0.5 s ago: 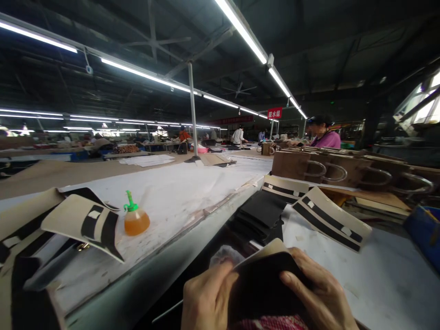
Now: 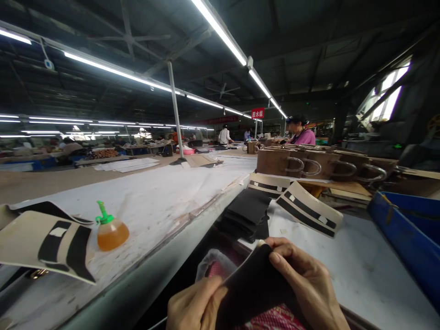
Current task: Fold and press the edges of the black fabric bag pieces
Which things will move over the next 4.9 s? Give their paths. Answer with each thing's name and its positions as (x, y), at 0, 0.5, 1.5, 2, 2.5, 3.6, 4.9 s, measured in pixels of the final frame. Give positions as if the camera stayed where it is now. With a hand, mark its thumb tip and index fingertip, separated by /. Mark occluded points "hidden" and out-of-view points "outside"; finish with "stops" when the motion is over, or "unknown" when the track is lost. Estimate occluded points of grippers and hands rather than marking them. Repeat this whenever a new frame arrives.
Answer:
black bag panel with beige backing: (249, 289) (252, 288) (264, 302) (266, 307) (254, 282) (237, 293) (242, 296)
right hand: (268, 251)/(271, 267) (270, 255)/(274, 272) (265, 259)/(276, 287) (252, 287)/(255, 282) (274, 244)/(284, 260) (242, 255)/(249, 269) (241, 262)/(235, 257)

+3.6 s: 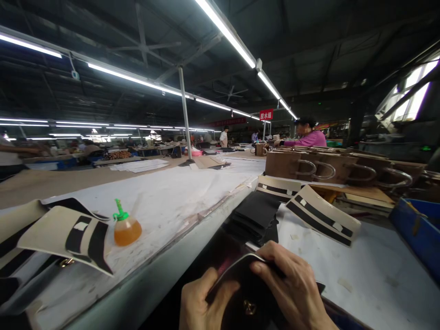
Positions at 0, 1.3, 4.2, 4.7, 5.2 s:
left hand: (234, 272)/(222, 305) (232, 262)/(240, 284) (183, 247)/(195, 250) unknown
right hand: (253, 257)/(260, 272) (252, 264)/(246, 259) unknown

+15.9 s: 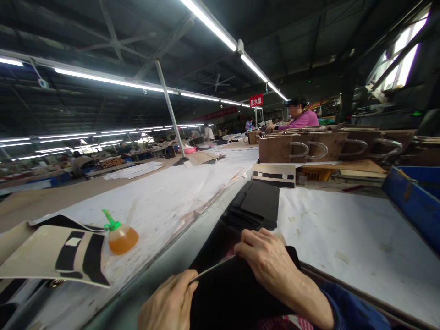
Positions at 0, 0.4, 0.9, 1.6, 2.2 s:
beige panel with black strips: (214, 267) (241, 242) (242, 238) (254, 240) hidden
black fabric piece: (234, 293) (235, 288) (243, 281) (255, 279) (265, 282)
right hand: (243, 250)/(237, 256) (244, 255)/(235, 249) (264, 237)/(269, 247) (268, 241)/(274, 255) (269, 247)/(278, 264)

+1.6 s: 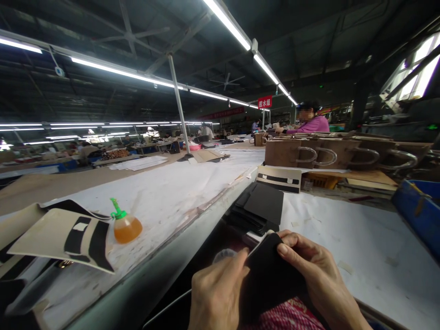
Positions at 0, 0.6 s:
black fabric piece: (261, 280) (272, 283)
left hand: (238, 268)/(250, 249) (247, 271)/(256, 263)
right hand: (276, 243)/(281, 257) (278, 249)/(285, 266)

